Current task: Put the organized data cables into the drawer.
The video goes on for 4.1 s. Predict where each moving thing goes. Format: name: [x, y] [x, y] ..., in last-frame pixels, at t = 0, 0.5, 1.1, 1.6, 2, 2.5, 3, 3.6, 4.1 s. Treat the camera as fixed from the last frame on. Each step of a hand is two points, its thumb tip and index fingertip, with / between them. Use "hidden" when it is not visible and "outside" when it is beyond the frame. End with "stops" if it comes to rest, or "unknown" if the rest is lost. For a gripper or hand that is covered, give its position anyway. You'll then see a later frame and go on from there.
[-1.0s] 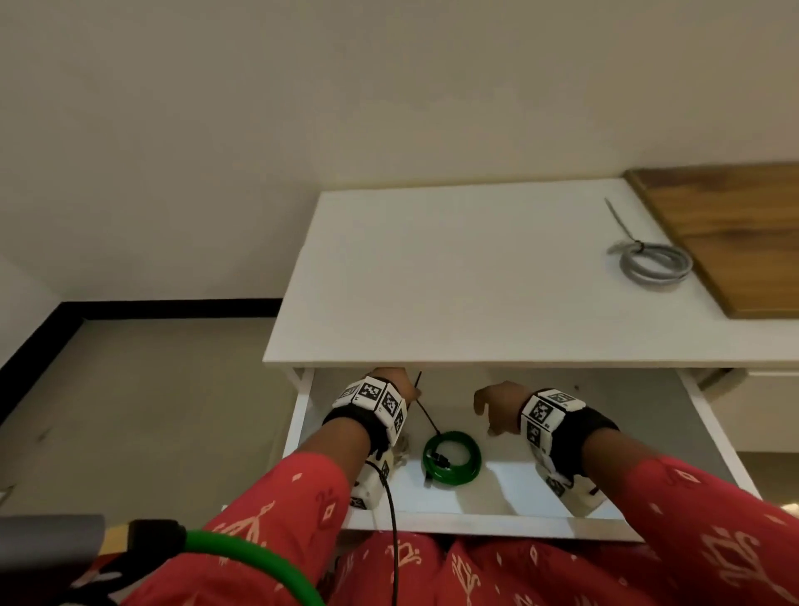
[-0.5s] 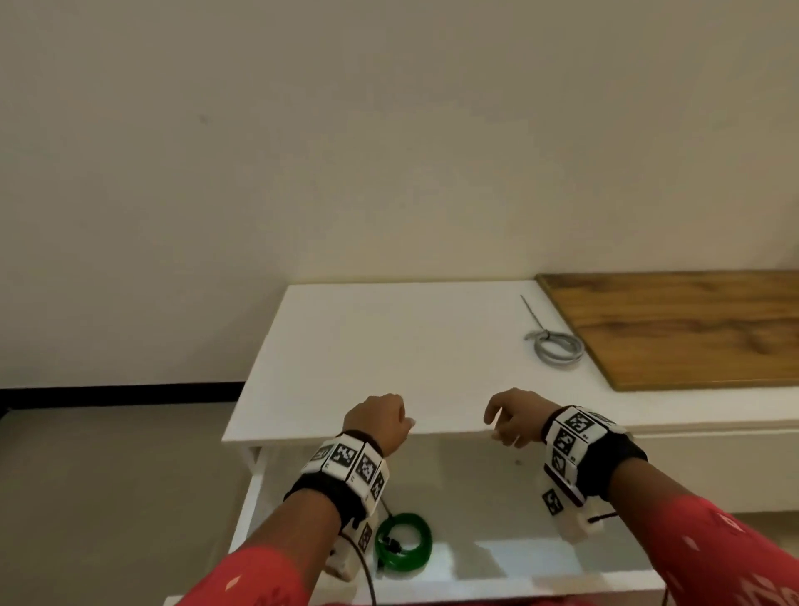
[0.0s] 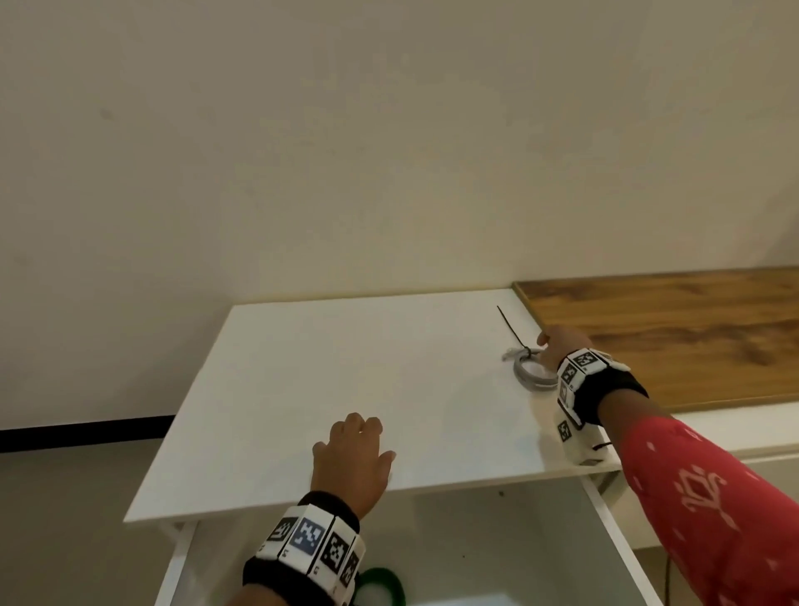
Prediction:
grey coiled cable with black zip tie: [536, 370] [529, 397] [450, 597] [437, 591] outside outside outside outside hidden
white drawer: [424, 560] [424, 560] [424, 560] [424, 560] [424, 560] [424, 560] outside outside [399, 542]
left hand: [392, 440]/[380, 419] [406, 456]/[392, 426] [355, 551]/[341, 521] [359, 561]/[347, 506] [352, 567]/[340, 518] outside/[309, 556] outside [296, 604]/[301, 505] [297, 544]/[299, 467]
right hand: [541, 353]/[541, 348] [537, 380]/[536, 377] [450, 546]/[432, 536] [453, 575]/[432, 551] [452, 566]/[445, 543] [463, 582]/[450, 553] outside [468, 584]/[461, 484] [480, 543]/[469, 492]

